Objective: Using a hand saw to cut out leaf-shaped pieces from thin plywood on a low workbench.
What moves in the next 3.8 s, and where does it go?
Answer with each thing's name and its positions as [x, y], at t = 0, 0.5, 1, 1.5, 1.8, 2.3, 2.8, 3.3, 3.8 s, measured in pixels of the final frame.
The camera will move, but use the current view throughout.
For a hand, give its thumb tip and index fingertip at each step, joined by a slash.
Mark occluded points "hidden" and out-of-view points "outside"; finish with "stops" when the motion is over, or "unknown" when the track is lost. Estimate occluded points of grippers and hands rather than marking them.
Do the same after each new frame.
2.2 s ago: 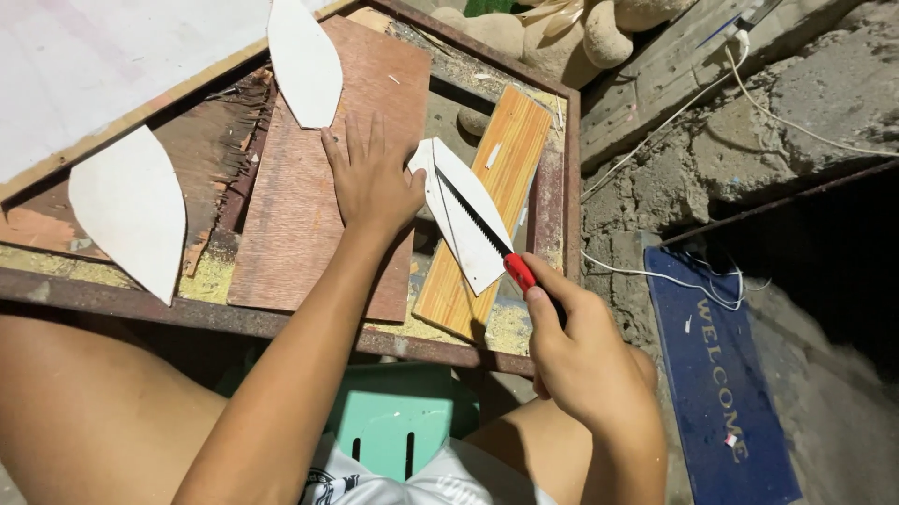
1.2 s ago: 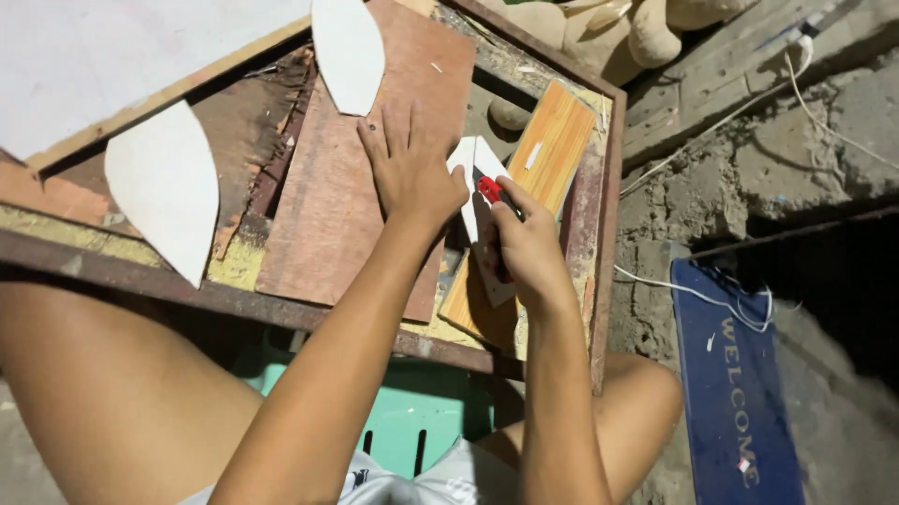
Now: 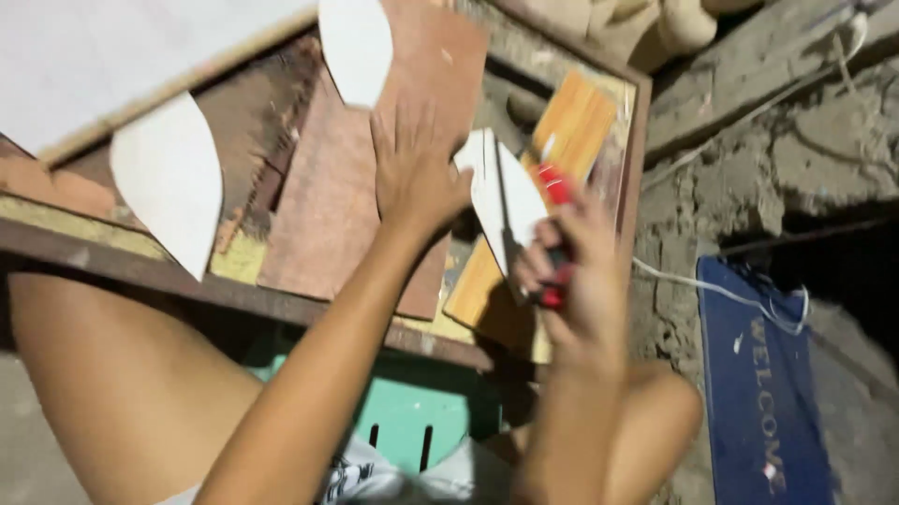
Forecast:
hand saw with red and black handle: [552, 182] [715, 308] [615, 341] [608, 339] [623, 337] [561, 362] [545, 359] [517, 309] [488, 197]
white half-leaf plywood piece with saw cut: [506, 201] [506, 243] [506, 241] [505, 243] [505, 242] [508, 244] [508, 245] [508, 242] [503, 220]
left hand: [471, 183]/[461, 145] [467, 188]/[478, 157] [468, 186]/[476, 143] [469, 185]/[476, 148] [469, 185]/[478, 150] [469, 186]/[473, 149] [469, 185]/[468, 132] [468, 186]/[469, 152] [468, 188]/[468, 157]
right hand: [561, 218]/[560, 182] [731, 380]/[741, 315] [630, 395]/[637, 340] [624, 395]/[631, 341] [633, 403]/[647, 341] [579, 432]/[585, 366] [564, 420]/[565, 351] [525, 350]/[532, 301] [478, 213]/[494, 186]

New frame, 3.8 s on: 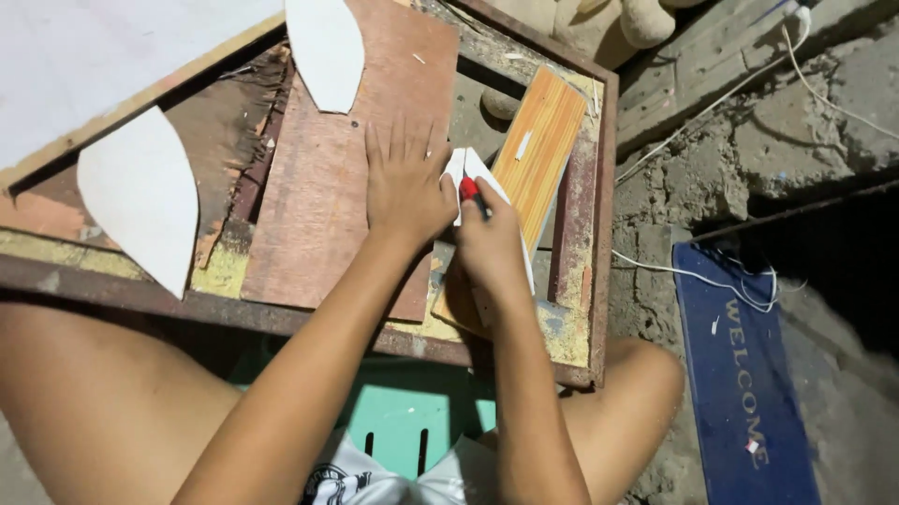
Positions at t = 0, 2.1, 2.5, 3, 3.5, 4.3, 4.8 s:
hand saw with red and black handle: [469, 188] [571, 338] [556, 314] [564, 331] [555, 307] [541, 270] [517, 246]
white half-leaf plywood piece with saw cut: [485, 210] [503, 227] [506, 233] [506, 233] [511, 231] [508, 232] [504, 224]
left hand: [449, 181]/[448, 150] [450, 222]/[486, 166] [448, 219]/[468, 168] [459, 225]/[496, 169] stops
right hand: [460, 204]/[474, 177] [605, 393]/[586, 340] [597, 373]/[558, 332] [597, 382]/[578, 331] unknown

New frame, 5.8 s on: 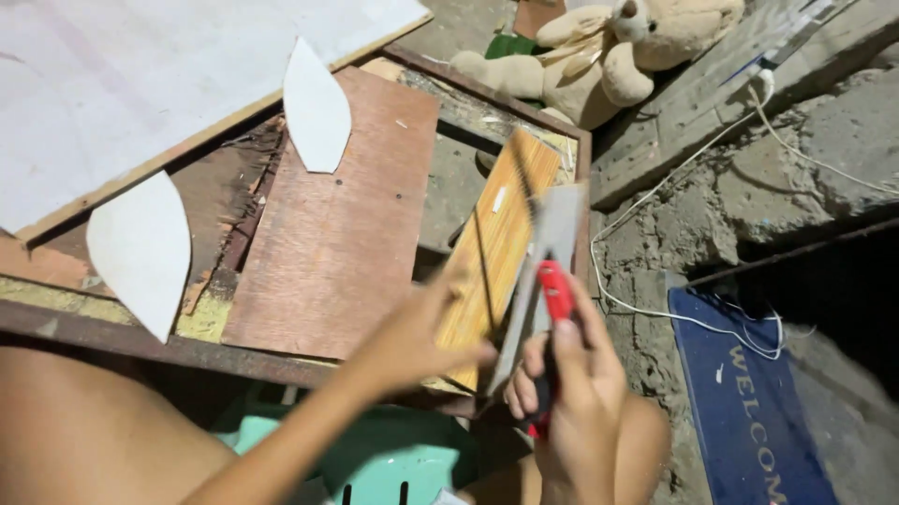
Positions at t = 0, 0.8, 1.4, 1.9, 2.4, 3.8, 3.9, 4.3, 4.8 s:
hand saw with red and black handle: [551, 275] [814, 317] [637, 320] [618, 337] [560, 345] [512, 350] [509, 348] [511, 353] [509, 371]
white half-leaf plywood piece with saw cut: [541, 274] [431, 339] [432, 292] [435, 288] [453, 268] [454, 251] stops
left hand: [490, 343]/[470, 257] [393, 387]/[391, 400] [422, 321]/[397, 342] [424, 362]/[391, 242] [441, 336]/[429, 240] [435, 267]/[419, 169] [435, 267]/[417, 170] [428, 230]/[419, 170] [416, 203]/[408, 187]
right hand: [551, 324]/[563, 274] [785, 361]/[767, 377] [640, 374]/[654, 326] [621, 384]/[636, 342] [564, 398]/[577, 347] [517, 399]/[526, 352] [513, 397]/[521, 351] [521, 405]/[531, 353] [528, 423]/[534, 370]

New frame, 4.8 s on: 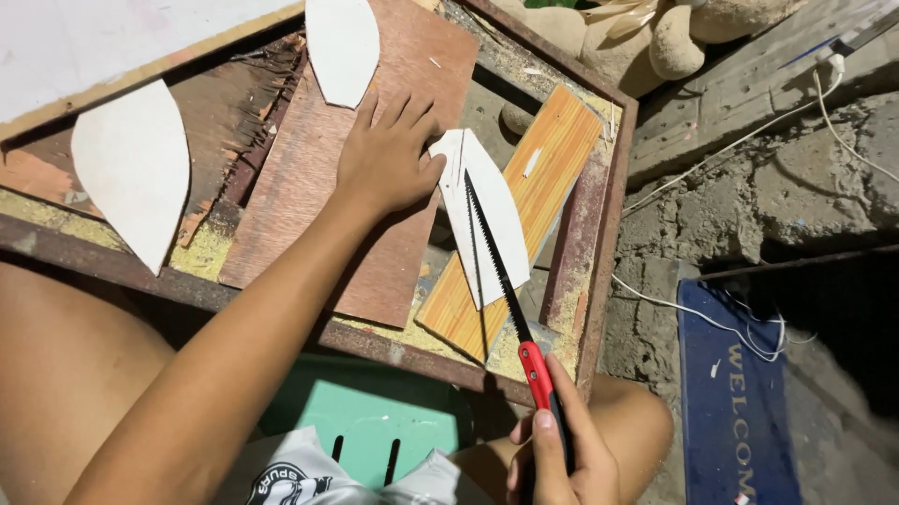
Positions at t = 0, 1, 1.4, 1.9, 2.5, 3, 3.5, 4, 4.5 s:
hand saw with red and black handle: [530, 352] [540, 354] [531, 355] [528, 325] [491, 263] [480, 244] [460, 198] [580, 196] [717, 240]
white half-leaf plywood piece with saw cut: [483, 216] [483, 215] [483, 217] [483, 217] [481, 214] [481, 212] [471, 181] [559, 192] [448, 217]
left hand: [445, 155]/[437, 136] [448, 155]/[442, 113] [445, 157]/[441, 113] [447, 158]/[446, 120] [440, 159]/[447, 107] [440, 158]/[444, 120] [443, 157]/[448, 121] [511, 281]/[523, 255] [449, 271]/[441, 287]
right hand: [544, 410]/[555, 354] [564, 417]/[568, 347] [556, 414]/[555, 346] [546, 379]/[532, 309] [502, 298]/[498, 252] [488, 266]/[487, 228] [463, 207]/[468, 182] [584, 228]/[598, 193] [716, 271]/[737, 229]

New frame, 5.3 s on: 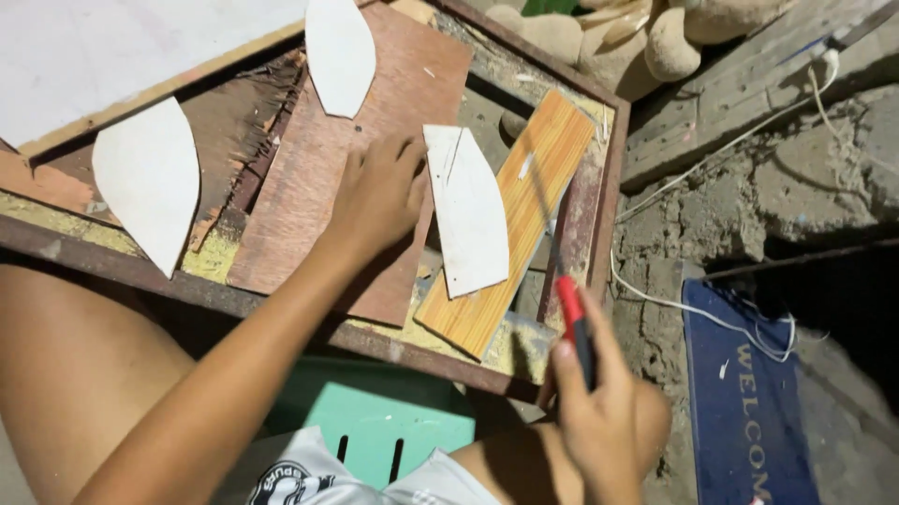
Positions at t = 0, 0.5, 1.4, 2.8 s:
hand saw with red and black handle: [565, 288] [501, 332] [504, 333] [481, 267]
left hand: [425, 176]/[427, 160] [441, 157]/[445, 114] [439, 155]/[446, 114] [448, 161]/[455, 118]
right hand: [556, 345]/[580, 289] [522, 391]/[528, 328] [528, 395]/[531, 330] [501, 287]/[490, 278]

